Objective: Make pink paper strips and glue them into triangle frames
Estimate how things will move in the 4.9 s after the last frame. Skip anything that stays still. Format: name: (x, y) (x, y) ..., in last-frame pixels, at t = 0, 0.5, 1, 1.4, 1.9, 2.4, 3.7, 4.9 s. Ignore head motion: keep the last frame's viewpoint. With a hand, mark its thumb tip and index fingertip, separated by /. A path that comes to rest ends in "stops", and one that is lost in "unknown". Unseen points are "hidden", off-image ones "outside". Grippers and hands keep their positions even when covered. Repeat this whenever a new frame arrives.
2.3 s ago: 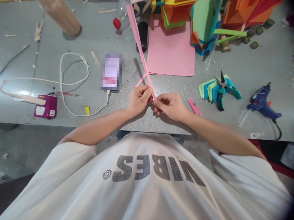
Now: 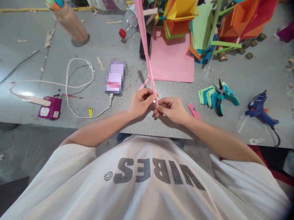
long folded pink paper strip: (147, 54) (135, 65) (143, 78) (166, 95) (169, 91) (170, 92) (166, 99) (161, 99)
left hand: (159, 94)/(157, 99) (150, 80)/(149, 90) (150, 82)/(151, 94) (159, 105)/(158, 114) (161, 105)/(157, 108) (160, 98)/(155, 103) (163, 108)/(157, 111) (157, 110)/(160, 104)
right hand: (152, 107)/(154, 109) (150, 112)/(153, 112) (153, 106)/(158, 109) (159, 99)/(165, 104) (158, 99)/(165, 104) (158, 100)/(165, 104) (161, 98)/(165, 105) (185, 79)/(183, 78)

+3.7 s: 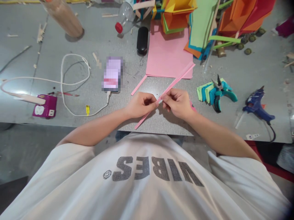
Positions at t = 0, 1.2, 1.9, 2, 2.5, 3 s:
long folded pink paper strip: (164, 95) (160, 96) (155, 94) (154, 93) (152, 90) (152, 91)
blue hot glue gun: (255, 104) (255, 104) (255, 102) (253, 100) (198, 93) (182, 95)
left hand: (162, 105)/(155, 108) (155, 107)/(158, 101) (158, 98)/(150, 95) (158, 98)/(150, 94) (153, 95)/(150, 91) (154, 94)/(150, 92)
right hand: (159, 94)/(163, 102) (184, 74)/(181, 74) (248, 108)/(263, 100) (252, 107)/(257, 101) (190, 107)/(195, 102) (182, 99)/(172, 103)

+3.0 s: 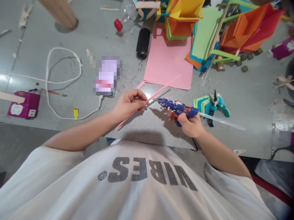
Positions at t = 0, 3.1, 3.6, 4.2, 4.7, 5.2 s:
blue hot glue gun: (178, 109) (190, 104) (196, 101) (201, 99) (210, 96) (242, 83)
right hand: (178, 115)/(168, 114) (191, 109)/(184, 117) (195, 106)/(188, 115) (199, 103)/(190, 112) (203, 100)/(196, 108) (223, 83)/(209, 86)

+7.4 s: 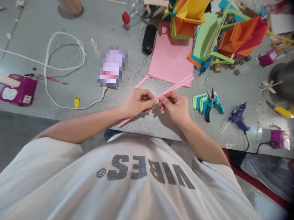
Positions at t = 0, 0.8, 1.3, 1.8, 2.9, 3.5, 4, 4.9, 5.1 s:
long folded pink paper strip: (157, 99) (154, 104) (148, 111) (142, 114) (137, 114) (154, 99) (166, 96) (158, 99) (160, 98)
left hand: (162, 103)/(154, 105) (162, 106)/(157, 105) (160, 105)/(155, 107) (158, 106)/(153, 108) (156, 106)/(153, 107) (157, 104)/(152, 103) (166, 100)/(159, 100) (166, 102)/(157, 104) (166, 101)/(157, 103)
right hand: (158, 96)/(159, 101) (158, 97)/(160, 104) (157, 99)/(160, 105) (159, 98)/(161, 103) (176, 89)/(163, 98) (189, 77)/(183, 88) (170, 97)/(168, 97) (159, 97)/(161, 101) (162, 95)/(161, 101)

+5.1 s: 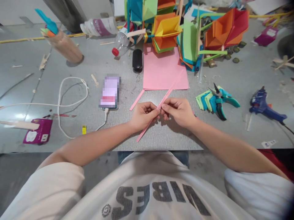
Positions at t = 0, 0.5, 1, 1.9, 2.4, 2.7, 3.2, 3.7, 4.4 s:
long folded pink paper strip: (159, 108) (161, 104) (159, 104) (160, 111) (162, 115) (162, 112) (163, 112) (163, 112) (160, 114)
left hand: (165, 110)/(158, 114) (164, 110)/(157, 114) (163, 108)/(156, 112) (165, 113)/(159, 117) (152, 95)/(151, 102) (160, 104)/(156, 105) (160, 104)/(156, 111) (163, 112)/(157, 109) (162, 112)/(158, 117)
right hand: (159, 105)/(161, 110) (169, 104)/(172, 109) (165, 103)/(170, 112) (159, 106)/(165, 110) (162, 104)/(169, 110) (163, 102)/(169, 108) (164, 100)/(170, 107) (164, 100)/(170, 107) (159, 103)/(168, 110)

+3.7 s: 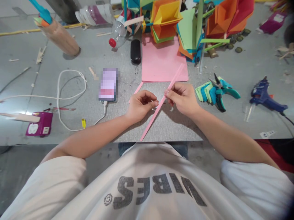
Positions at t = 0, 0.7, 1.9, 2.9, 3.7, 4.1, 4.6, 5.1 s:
long folded pink paper strip: (161, 103) (159, 105) (156, 108) (155, 108) (152, 107) stops
left hand: (161, 104)/(155, 101) (160, 104)/(156, 108) (157, 104)/(156, 110) (159, 103)/(156, 108) (157, 101)/(155, 108) (154, 102)/(154, 108) (156, 101)/(154, 108) (156, 100)/(155, 107)
right hand: (162, 90)/(168, 98) (157, 93)/(166, 101) (158, 97)/(164, 104) (161, 92)/(163, 104) (158, 97)/(159, 101) (158, 98)/(165, 104) (162, 95)/(162, 103) (160, 93)/(166, 104)

